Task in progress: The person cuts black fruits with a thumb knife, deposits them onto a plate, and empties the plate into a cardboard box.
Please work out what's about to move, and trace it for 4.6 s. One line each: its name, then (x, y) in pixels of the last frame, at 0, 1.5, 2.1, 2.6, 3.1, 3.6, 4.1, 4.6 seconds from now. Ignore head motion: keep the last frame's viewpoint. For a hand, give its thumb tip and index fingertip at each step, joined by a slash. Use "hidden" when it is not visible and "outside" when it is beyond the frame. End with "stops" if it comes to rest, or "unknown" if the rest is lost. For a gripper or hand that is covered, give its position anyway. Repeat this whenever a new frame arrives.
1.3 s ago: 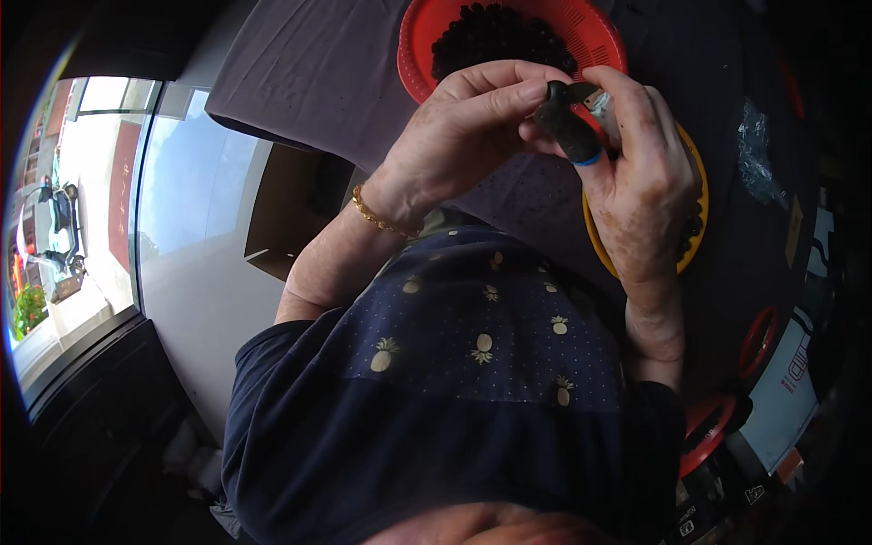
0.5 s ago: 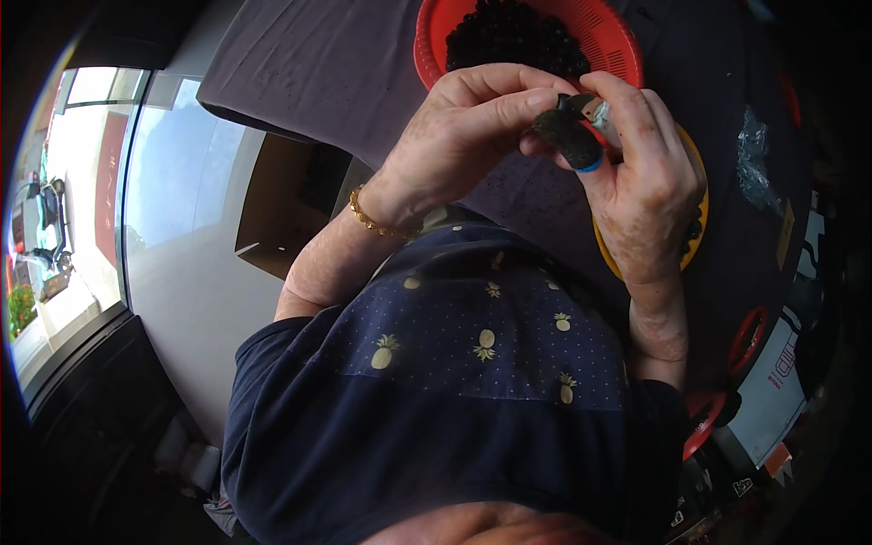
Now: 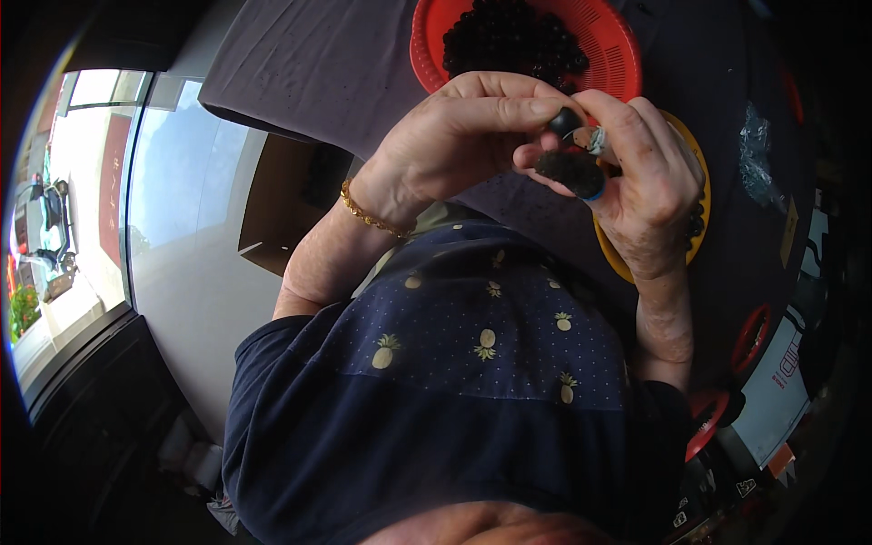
small knife with taped handle: (595, 140) (608, 161) (586, 205) (587, 221) (660, 269) (665, 290) (671, 286) (667, 270)
small round black fruit: (564, 123) (575, 139) (564, 120) (575, 115) (611, 137) (639, 162) (658, 208) hidden
left hand: (534, 95)/(574, 115) (559, 109)/(593, 127) (545, 105)/(585, 110) (551, 102)/(589, 101) (596, 128)/(630, 140) (629, 151)/(651, 163) (648, 203)/(662, 195) (502, 63)/(509, 58)
right hand: (538, 153)/(586, 109) (575, 152)/(602, 116) (582, 172)/(582, 127) (579, 190)/(591, 141) (650, 234)/(666, 207) (653, 251)/(673, 233) (658, 253)/(680, 232) (656, 237)/(666, 214)

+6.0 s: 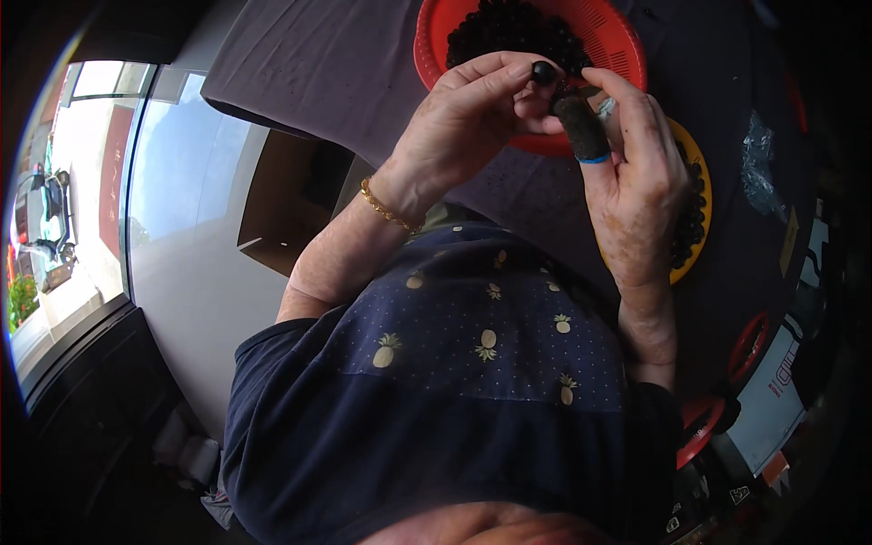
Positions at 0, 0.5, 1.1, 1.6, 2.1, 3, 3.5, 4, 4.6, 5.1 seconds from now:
small knife with taped handle: (604, 106) (600, 121) (629, 108) (600, 105) (597, 112) (612, 119) (593, 186) (627, 170) (631, 142) (626, 145)
small round black fruit: (544, 72) (548, 80) (564, 86) (564, 90) (560, 95) (565, 104) (567, 107) (592, 118) stops
left hand: (516, 60)/(549, 62) (527, 70)/(560, 72) (539, 79)/(574, 77) (538, 85)/(573, 77) (534, 88)/(570, 82) (529, 85)/(578, 93) (533, 86)/(581, 98) (564, 94)/(600, 103) (574, 99)/(609, 113) (567, 100)/(604, 113)
right hand: (584, 112)/(591, 75) (565, 108)/(580, 78) (592, 113)/(612, 74) (563, 111)/(600, 77) (561, 117)/(597, 84) (568, 127)/(608, 95) (564, 154)/(589, 112) (588, 152)/(628, 108) (591, 144)/(631, 98) (595, 141)/(627, 100)

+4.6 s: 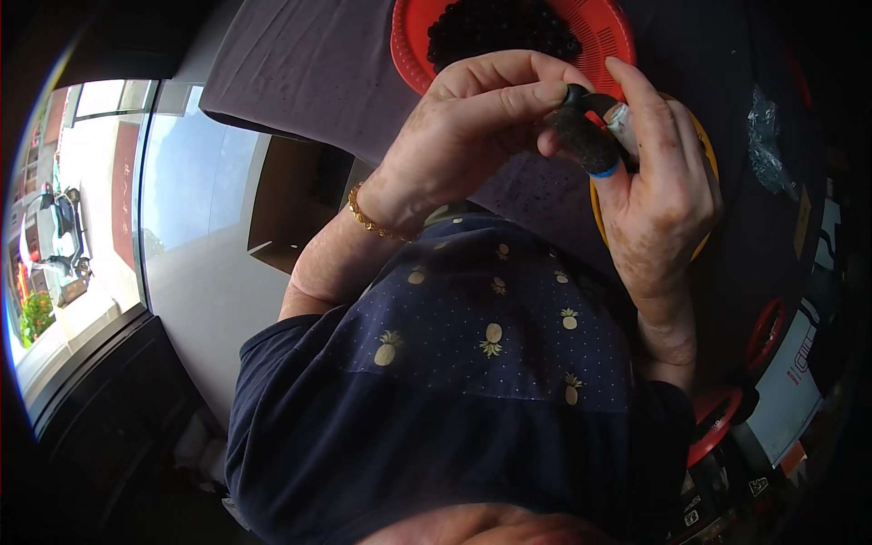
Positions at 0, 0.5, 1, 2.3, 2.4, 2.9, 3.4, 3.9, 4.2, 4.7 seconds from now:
small knife with taped handle: (617, 117) (613, 121) (615, 138) (609, 120) (599, 129) (602, 180) (589, 189) (625, 111) (618, 114) (620, 115)
left hand: (547, 77)/(589, 89) (542, 79)/(584, 89) (547, 86)/(588, 96) (542, 84)/(582, 91) (542, 88)/(581, 91) (533, 91)/(582, 101) (537, 84)/(584, 95) (558, 93)/(592, 87) stops
right hand: (575, 122)/(613, 71) (581, 120)/(610, 74) (584, 137)/(610, 86) (577, 123)/(604, 73) (573, 129)/(597, 77) (572, 153)/(596, 105) (586, 156)/(583, 111) (574, 122)/(622, 62) (570, 125)/(617, 64) (579, 123)/(620, 66)

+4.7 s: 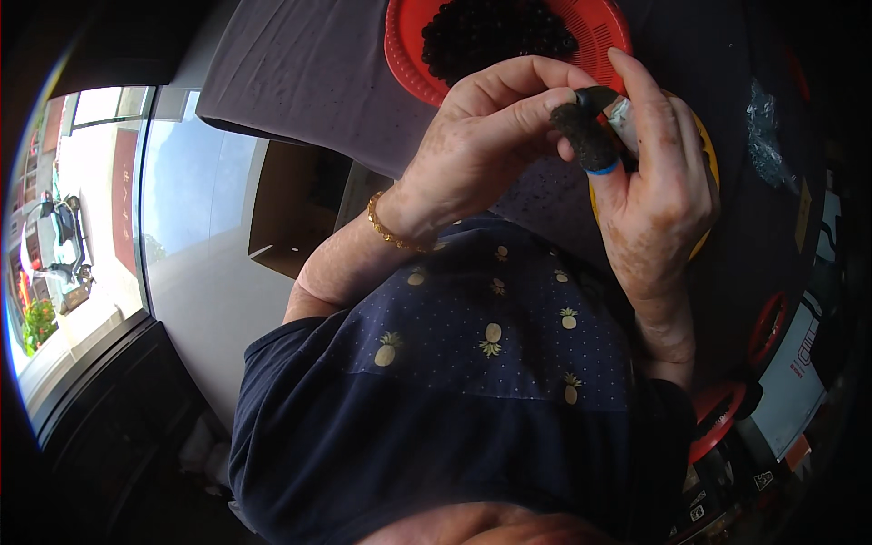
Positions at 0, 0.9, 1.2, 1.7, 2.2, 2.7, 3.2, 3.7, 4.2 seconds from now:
small knife with taped handle: (617, 110) (624, 163) (598, 199) (654, 169) (653, 144) (646, 149) (661, 163) (624, 200) (707, 213)
small round black fruit: (582, 101) (571, 110) (569, 110) (616, 132) (620, 134) (621, 138) (614, 130) (608, 120) hidden
left hand: (552, 89)/(594, 79) (531, 86)/(583, 105) (531, 92)/(581, 104) (590, 106)/(631, 126) (608, 109)/(639, 127) (610, 111)/(639, 138) (598, 96)/(629, 130) (591, 95)/(624, 120) (645, 206)/(655, 182)
right hand: (576, 119)/(616, 60) (612, 139)/(614, 95) (604, 161)/(586, 121) (609, 155)/(651, 108) (608, 164)/(654, 99) (623, 151)/(646, 101) (624, 153)/(656, 111) (607, 173)/(631, 134) (681, 185)/(702, 163)

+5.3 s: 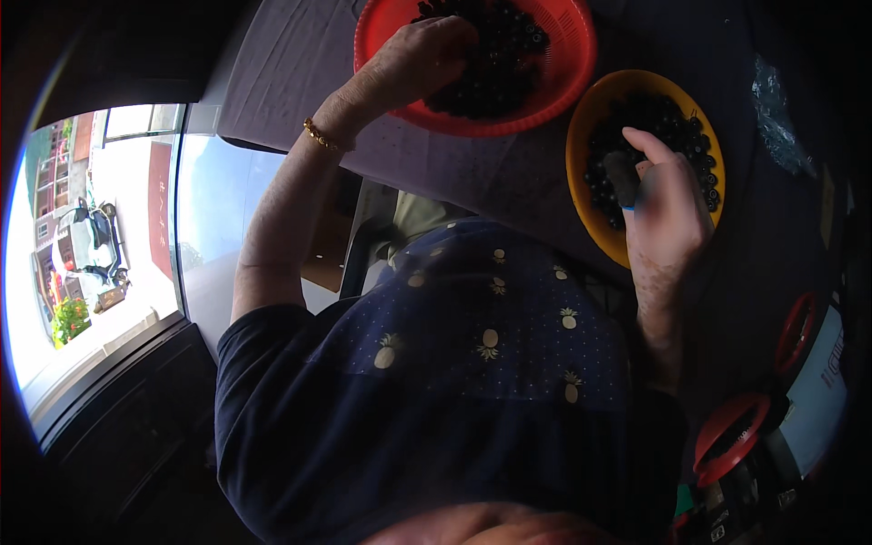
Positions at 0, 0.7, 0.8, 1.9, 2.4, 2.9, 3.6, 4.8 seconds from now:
small knife with taped handle: hidden (542, 76) (539, 74) (552, 105) (543, 108) (549, 110) (556, 191) (609, 128)
small round black fruit: hidden (498, 77) (499, 79) (500, 106) (505, 106) (517, 107) (506, 107) (577, 124)
left hand: (455, 61)/(472, 40) (464, 86)/(511, 62) (462, 88)/(506, 60) (453, 100)/(514, 94) (464, 99)/(519, 88) (477, 96)/(532, 89) (466, 98)/(519, 99) (543, 111)/(588, 111)
right hand: (623, 161)/(632, 131) (509, 97)/(522, 37) (508, 97)/(518, 36) (505, 136)/(525, 65) (513, 128)/(525, 60) (505, 138)/(531, 65) (529, 159)/(529, 100) (565, 138)/(598, 72)

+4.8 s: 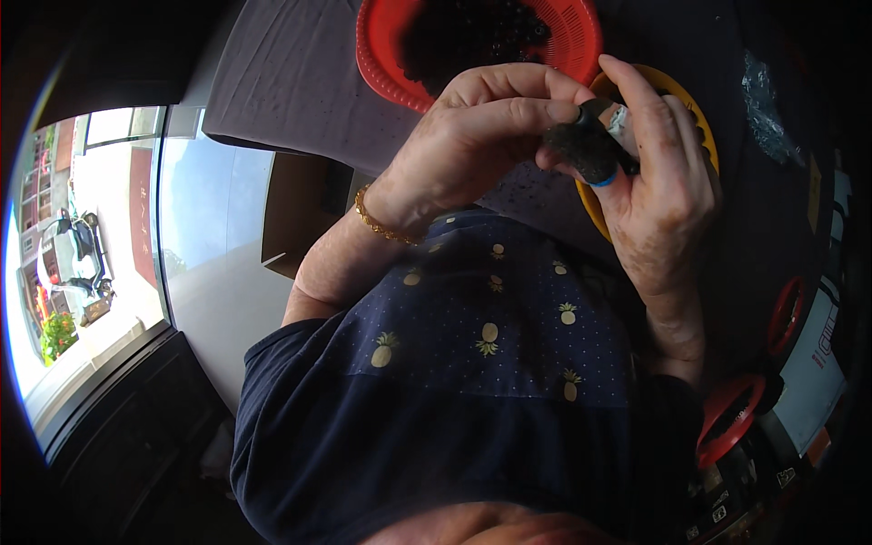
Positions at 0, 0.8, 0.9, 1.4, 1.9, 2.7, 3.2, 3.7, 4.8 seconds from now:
small knife with taped handle: (616, 119) (607, 137) (631, 132) (587, 187) (611, 127) (591, 109) (602, 97) (599, 102) (583, 94)
small round black fruit: (587, 114) (586, 126) (578, 115) (563, 101) (554, 86) (559, 90) (557, 83) (561, 80) (537, 87)
left hand: (557, 101)/(596, 102) (562, 110)/(594, 119) (557, 100)/(593, 108) (534, 88)/(579, 91) (524, 79)/(564, 68) (529, 87)/(564, 73) (525, 80)/(563, 61) (531, 78)/(564, 63) (509, 69)/(565, 75)
right hand: (572, 128)/(607, 65) (587, 133)/(597, 83) (606, 128)/(617, 79) (572, 160)/(590, 102) (563, 129)/(604, 67) (564, 108)/(584, 51) (555, 107)/(592, 39) (572, 101)/(592, 48) (564, 108)/(565, 44)

